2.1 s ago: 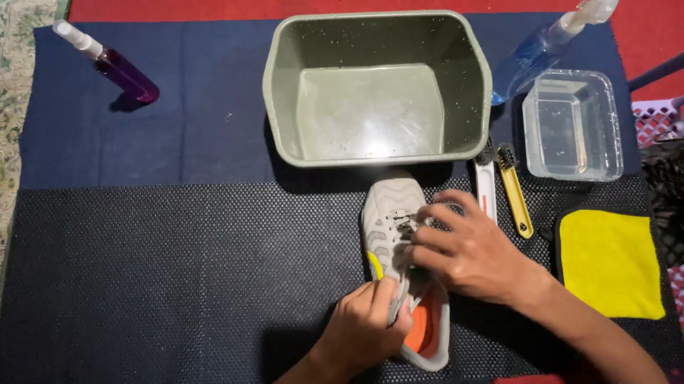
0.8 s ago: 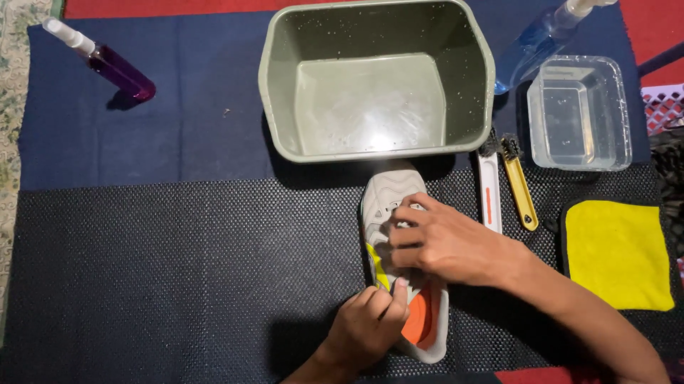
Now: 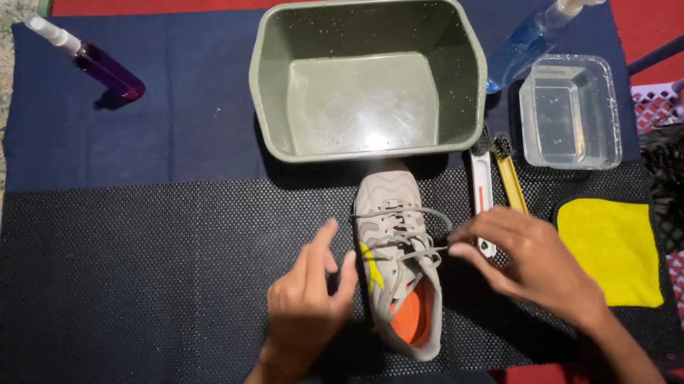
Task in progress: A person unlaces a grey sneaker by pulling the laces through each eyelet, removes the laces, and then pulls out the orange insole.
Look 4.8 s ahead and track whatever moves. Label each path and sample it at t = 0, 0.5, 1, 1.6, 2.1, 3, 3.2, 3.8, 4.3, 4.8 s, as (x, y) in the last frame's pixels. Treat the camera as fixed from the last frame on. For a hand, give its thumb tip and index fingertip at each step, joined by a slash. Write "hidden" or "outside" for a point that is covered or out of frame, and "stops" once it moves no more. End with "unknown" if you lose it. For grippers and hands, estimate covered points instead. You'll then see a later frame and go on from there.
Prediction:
grey shoelace: (406, 241) (409, 245) (414, 243) (412, 245) (404, 229) (400, 234) (401, 233) (387, 238) (388, 238) (373, 244)
left hand: (345, 251)/(333, 225) (395, 283)/(401, 262) (396, 283)/(406, 267) (388, 289)/(399, 268) (413, 271)/(403, 258) (395, 266)/(395, 254) (396, 261)/(391, 263) (343, 251)/(335, 241) (347, 266)/(363, 263) (265, 259)/(267, 253)
right hand: (450, 255)/(453, 245) (438, 268)/(442, 252) (513, 251)/(487, 246) (553, 208)/(532, 207) (425, 274)/(429, 245) (427, 275)/(415, 260) (427, 274)/(415, 257) (432, 267)/(431, 238) (434, 266)/(434, 236) (428, 267)/(420, 253)

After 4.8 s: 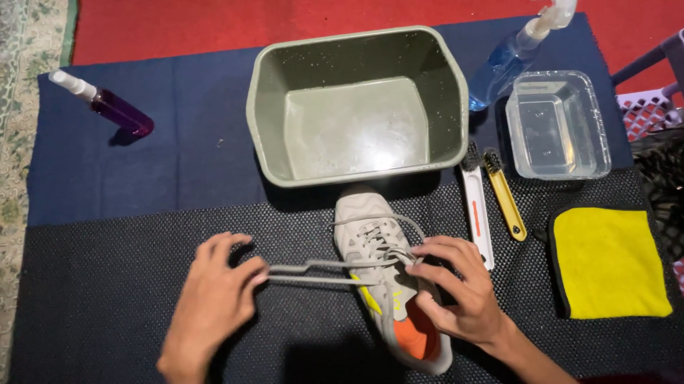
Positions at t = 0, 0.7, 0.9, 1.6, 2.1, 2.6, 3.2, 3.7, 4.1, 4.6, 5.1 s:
grey shoelace: (369, 262) (365, 262) (365, 262) (399, 238) (377, 247) (391, 265) (393, 262) (392, 270) (395, 264) stops
left hand: (264, 281)/(266, 275) (341, 287)/(357, 292) (330, 285)/(327, 286) (403, 273)/(405, 262) (365, 230)/(363, 226) (400, 277)/(390, 255) (377, 230)/(404, 202) (399, 262)/(393, 269) (406, 213)/(425, 206) (405, 212)/(397, 218) (406, 258)/(404, 261)
right hand: (420, 283)/(410, 270) (387, 287)/(387, 276) (395, 288)/(396, 264) (405, 286)/(428, 278) (416, 284)/(408, 257) (419, 280)/(419, 274) (414, 289)/(415, 279) (413, 289)/(412, 279) (414, 289)/(415, 281) stops

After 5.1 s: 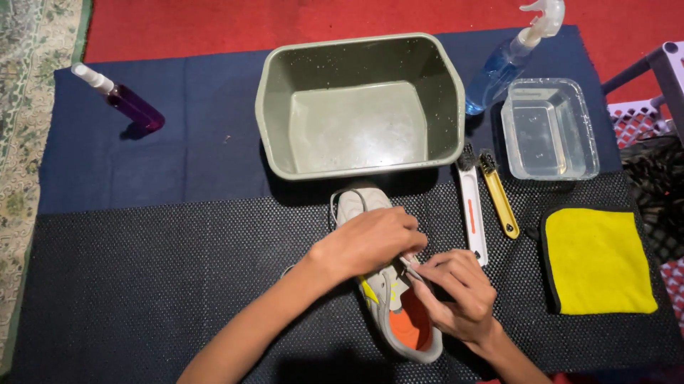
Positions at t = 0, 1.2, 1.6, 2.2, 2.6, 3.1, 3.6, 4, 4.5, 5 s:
grey shoelace: (391, 252) (388, 244) (387, 239) (382, 244) (382, 243) (381, 217) (378, 204) (388, 237) (379, 238) (382, 232)
left hand: (404, 250)/(402, 252) (373, 245)/(389, 241) (372, 231)/(370, 229) (355, 223)/(367, 215) (392, 236)/(400, 231) (399, 247)/(398, 251) (396, 250)/(411, 245) (396, 194)/(402, 200) (357, 275)/(345, 267) (384, 258)/(375, 243)
right hand: (413, 274)/(415, 270) (395, 267)/(401, 262) (406, 268)/(407, 263) (405, 273)/(404, 264) (404, 272)/(404, 262) (406, 275)/(408, 266) (406, 275)/(407, 266) (407, 274)/(408, 263) (422, 270)/(409, 255) (406, 277)/(395, 252)

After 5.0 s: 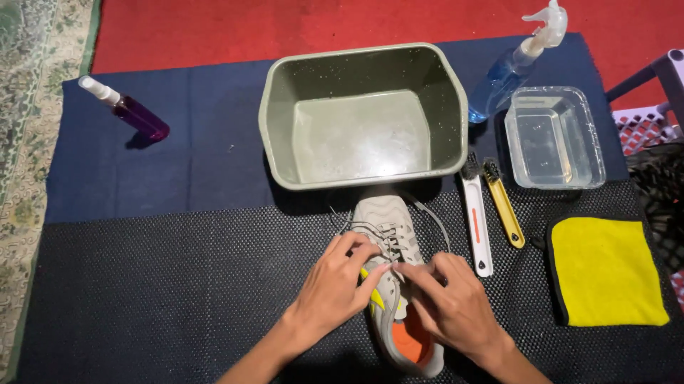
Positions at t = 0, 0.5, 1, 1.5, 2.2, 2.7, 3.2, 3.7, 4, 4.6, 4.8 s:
grey shoelace: (385, 243) (386, 244) (368, 255) (377, 259) (384, 247) (386, 246) (376, 250) (383, 248) (383, 248) (388, 238) (393, 236)
left hand: (388, 269)/(379, 254) (379, 254)/(378, 254) (360, 261)/(351, 253) (353, 283)/(351, 285) (335, 270)/(341, 264) (375, 262)/(384, 262) (290, 261)/(313, 239) (325, 267)/(346, 254) (330, 279)/(345, 261) (394, 239)/(393, 249) (376, 227)/(374, 229)
right hand: (410, 288)/(398, 263) (415, 285)/(406, 255) (406, 289)/(396, 262) (424, 282)/(419, 260) (428, 277)/(423, 253) (424, 279)/(421, 256) (424, 276)/(421, 254) (424, 277)/(419, 255) (422, 274)/(419, 257) (429, 272)/(422, 263) (431, 273)/(427, 263)

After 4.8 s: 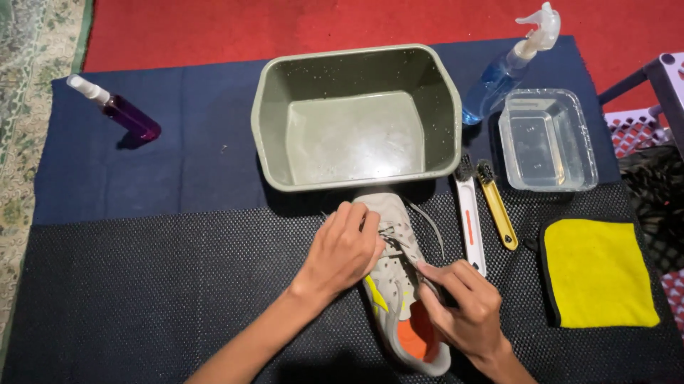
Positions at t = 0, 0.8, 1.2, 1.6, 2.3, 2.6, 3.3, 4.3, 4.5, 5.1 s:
grey sneaker: (395, 283) (393, 304) (392, 302) (390, 303) (388, 301) (391, 303) (396, 302) (389, 302) stops
grey shoelace: (387, 239) (382, 259) (379, 265) (379, 267) (414, 211) (373, 239) (377, 259) (368, 261) (374, 260) (379, 262)
left hand: (370, 230)/(367, 232) (398, 264)/(399, 263) (367, 232)/(391, 212) (366, 220)/(381, 222) (399, 212)/(401, 216) (380, 235)/(436, 222) (382, 283)/(372, 278) (345, 253)/(339, 248) (359, 278)/(370, 273) (346, 295)/(371, 278)
right hand: (424, 276)/(421, 266) (417, 298)/(413, 286) (417, 299)/(415, 287) (415, 299)/(415, 288) (415, 297)/(414, 289) (410, 301)/(410, 291) (422, 295)/(413, 288) stops

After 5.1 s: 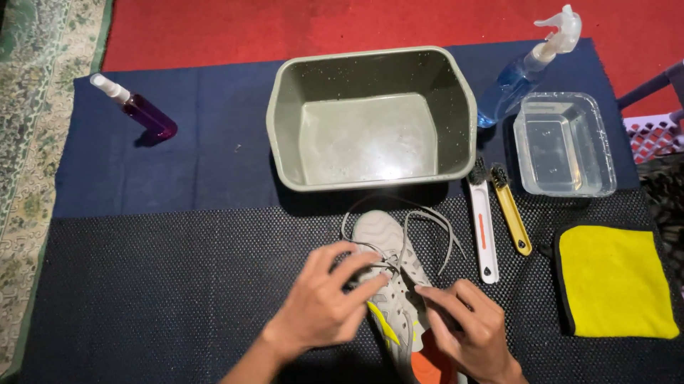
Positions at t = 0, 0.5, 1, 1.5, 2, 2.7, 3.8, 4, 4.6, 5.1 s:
grey sneaker: (400, 302) (399, 302) (399, 303) (398, 302) (415, 296) (409, 297) stops
grey shoelace: (390, 261) (378, 264) (377, 267) (379, 261) (391, 250) (388, 251) (398, 246) (400, 245) (409, 230) (409, 227)
left hand: (356, 293)/(382, 278) (276, 256)/(295, 248) (301, 255)/(311, 258) (359, 285)/(376, 272) (315, 267)/(311, 264) (393, 259)/(393, 254) (389, 242)/(397, 241) (417, 262)/(434, 245) (407, 248)/(407, 252) (395, 245)/(425, 242)
right hand: (432, 299)/(420, 285) (430, 299)/(421, 286) (431, 300)/(422, 286) (429, 298)/(420, 285) (454, 293)/(443, 282) (438, 293)/(428, 286) (443, 290)/(432, 289) (437, 291)/(429, 288) (438, 292)/(428, 286) (429, 289)/(433, 276)

